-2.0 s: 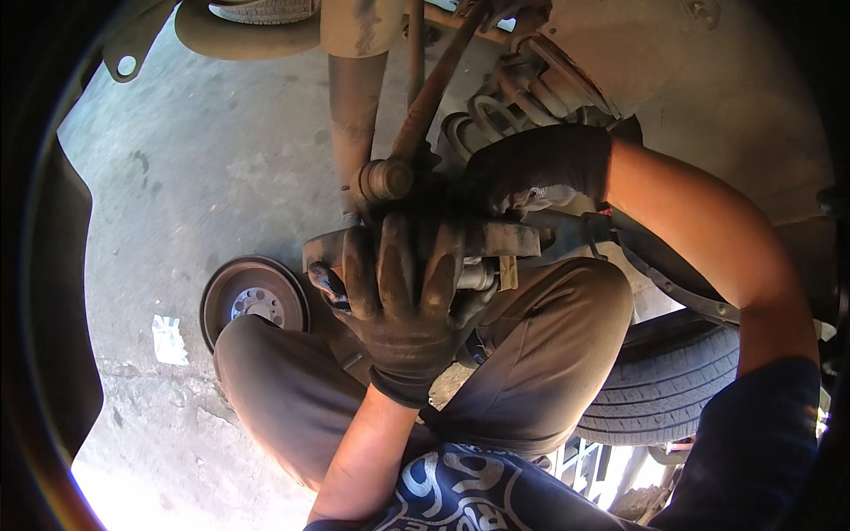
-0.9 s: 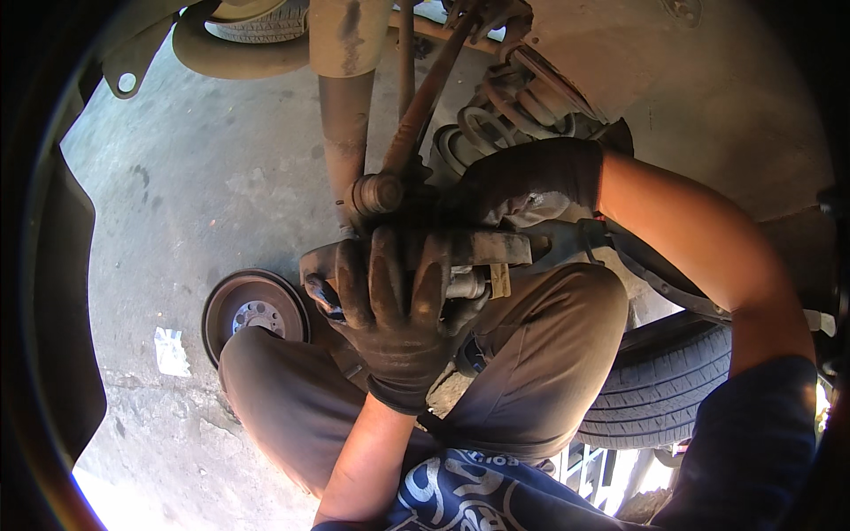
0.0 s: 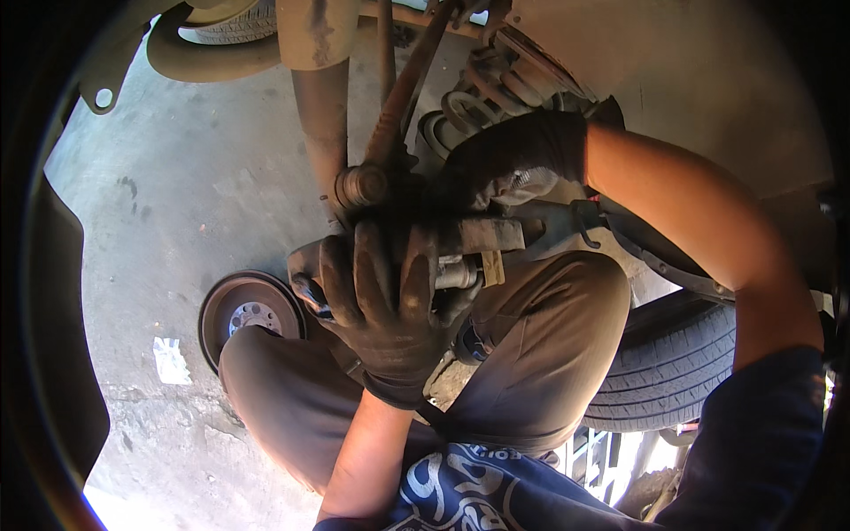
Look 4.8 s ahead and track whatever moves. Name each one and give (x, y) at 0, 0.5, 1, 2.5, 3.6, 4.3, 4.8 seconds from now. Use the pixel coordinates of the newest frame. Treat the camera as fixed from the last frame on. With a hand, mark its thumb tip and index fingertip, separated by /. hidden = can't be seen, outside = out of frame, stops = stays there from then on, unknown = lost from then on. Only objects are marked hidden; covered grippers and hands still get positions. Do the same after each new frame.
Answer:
slim chrome deep socket: hidden hidden hidden hidden (423, 310) (581, 179) (445, 192)
left hand: (480, 280)/(410, 229) (485, 283)/(411, 221) (484, 280)/(415, 219) (419, 285)/(377, 201) (392, 268)/(356, 197) (414, 284)/(362, 205) (420, 298)/(364, 211)
right hand: (456, 190)/(449, 204) (454, 205)/(450, 222) (455, 200)/(449, 205) (461, 181)/(446, 184) (432, 307)/(445, 298) (586, 179)/(587, 162) (446, 195)/(430, 172)

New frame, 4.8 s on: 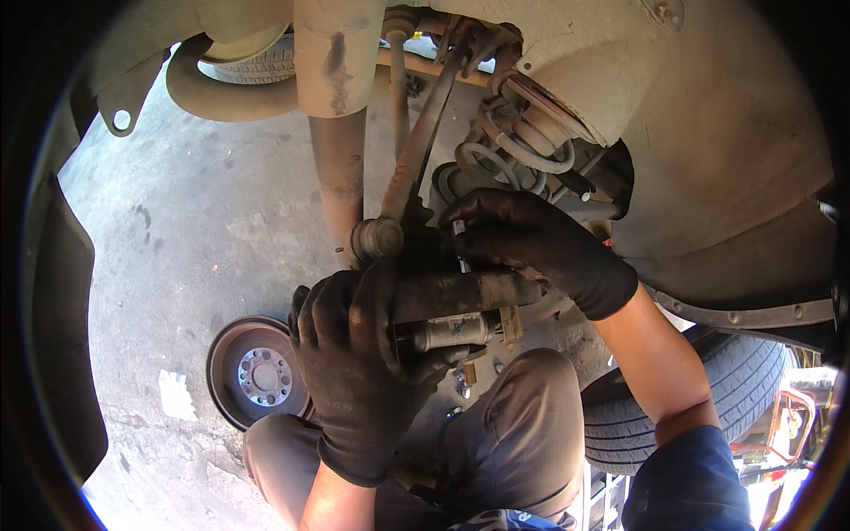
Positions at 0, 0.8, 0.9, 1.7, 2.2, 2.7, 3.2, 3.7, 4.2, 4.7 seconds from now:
slim chrome deep socket: (461, 246) (470, 229) (487, 210) (467, 246) (468, 246) (469, 242) (465, 243) (462, 250) (459, 253) (455, 253)
left hand: (437, 353)/(381, 265) (432, 353)/(383, 272) (437, 354)/(385, 271) (436, 353)/(381, 264) (437, 355)/(382, 268) (442, 355)/(381, 270) (449, 358)/(381, 276) (443, 353)/(381, 269) (448, 352)/(380, 264) (445, 347)/(408, 257)
right hand: (462, 249)/(446, 225) (480, 229)/(459, 203) (495, 210)/(474, 179) (466, 249)/(444, 217) (461, 249)/(445, 222) (463, 262)/(439, 227) (460, 272)/(430, 235) (471, 242)/(437, 229) (456, 240)/(433, 231) (455, 246)/(430, 233)

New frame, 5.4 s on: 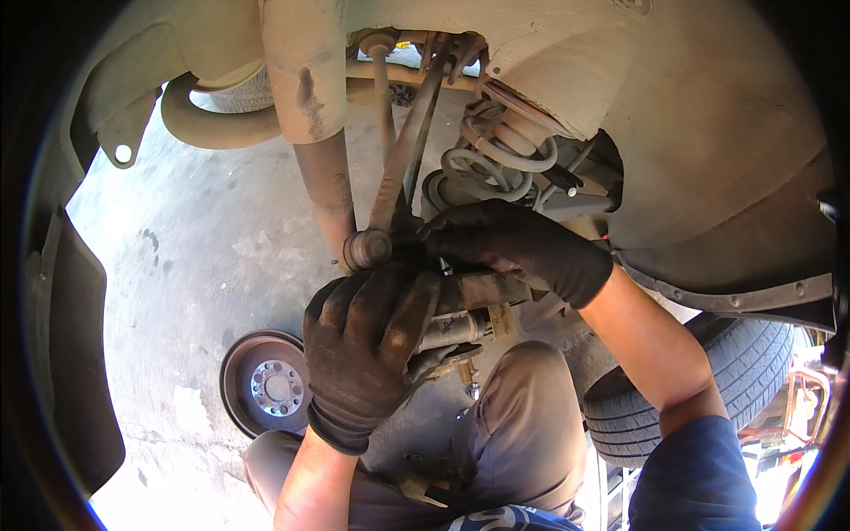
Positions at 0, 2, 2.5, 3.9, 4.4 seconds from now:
chrome ratchet wrench: hidden hidden hidden (486, 432) (565, 377)
left hand: (445, 348)/(430, 277) (433, 333)/(424, 273) (442, 326)/(425, 248) (431, 336)/(417, 241) (439, 325)/(414, 230)
right hand: (435, 244)/(426, 243) (466, 249)/(446, 247) (521, 328)/(502, 300) (479, 433)/(459, 399) (543, 387)/(535, 341)

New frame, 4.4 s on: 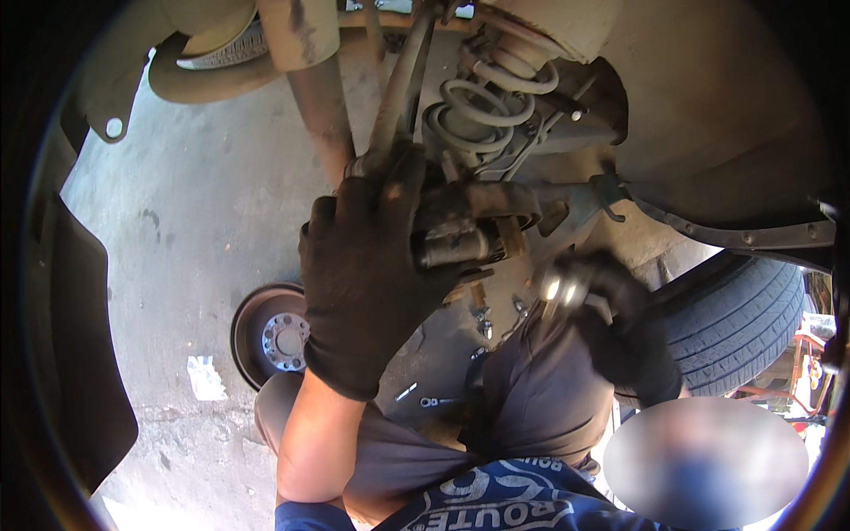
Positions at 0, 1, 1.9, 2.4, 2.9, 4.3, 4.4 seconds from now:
chrome ratchet wrench: (584, 300) (470, 135) (468, 131) (467, 134) (501, 83) hidden hidden
left hand: (450, 250)/(419, 150) (454, 258)/(410, 151) (455, 256)/(411, 148) (453, 251)/(410, 144) (440, 244)/(405, 162) (478, 246)/(461, 147) (471, 255)/(453, 149)
right hand: (561, 313)/(552, 261) (456, 152)/(445, 131) (467, 153)/(441, 122) (469, 148)/(462, 134) (445, 134)/(438, 123) (471, 126)/(476, 125) (475, 125)/(487, 122)

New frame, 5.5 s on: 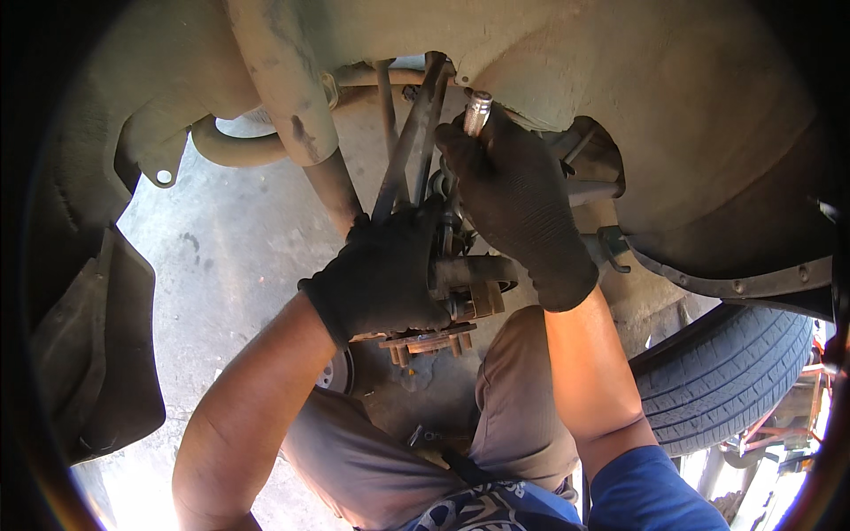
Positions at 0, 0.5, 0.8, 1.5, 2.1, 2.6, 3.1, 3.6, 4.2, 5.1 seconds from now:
chrome ratchet wrench: (467, 149) (478, 187) (484, 203) (367, 189) (487, 193) (482, 167) (364, 187) (416, 173) (460, 167) (457, 165)
left hand: (447, 311)/(438, 202) (427, 324)/(413, 227) (424, 312)/(410, 246) (423, 310)/(415, 250) (428, 312)/(414, 245) (426, 317)/(428, 235) (417, 322)/(425, 254) (409, 325)/(417, 258) (426, 322)/(440, 237) (426, 328)/(431, 236)
right hand: (443, 133)/(461, 130) (504, 169)/(496, 157) (545, 174)/(513, 171) (372, 225)/(394, 221) (475, 178)/(446, 179) (429, 198)/(425, 168) (365, 220)/(395, 206) (392, 212)/(387, 193) (428, 186)/(424, 200) (419, 203)/(418, 179)

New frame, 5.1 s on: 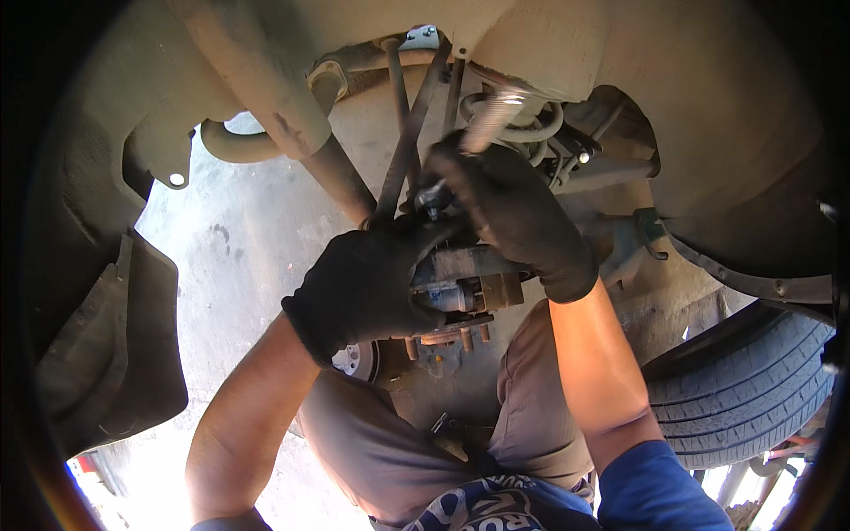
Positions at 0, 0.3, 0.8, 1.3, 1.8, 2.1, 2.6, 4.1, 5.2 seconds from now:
chrome ratchet wrench: (467, 149) (459, 124) (609, 229) (563, 355) (487, 370) (484, 368) (420, 384) (415, 411) (555, 305)
left hand: (443, 324)/(448, 225) (443, 315)/(445, 208) (488, 257)/(453, 195) (501, 379)/(496, 343) (462, 432)/(456, 393) (443, 437)/(447, 398) (397, 417)/(425, 410) (398, 406)/(411, 406) (426, 375)/(370, 340)
right hand: (426, 193)/(426, 166) (427, 140)/(434, 151) (609, 237)/(572, 184) (625, 365)/(583, 345) (529, 331)/(472, 317) (521, 351)/(483, 342) (471, 434)/(446, 402) (421, 410)/(413, 400) (551, 287)/(541, 256)

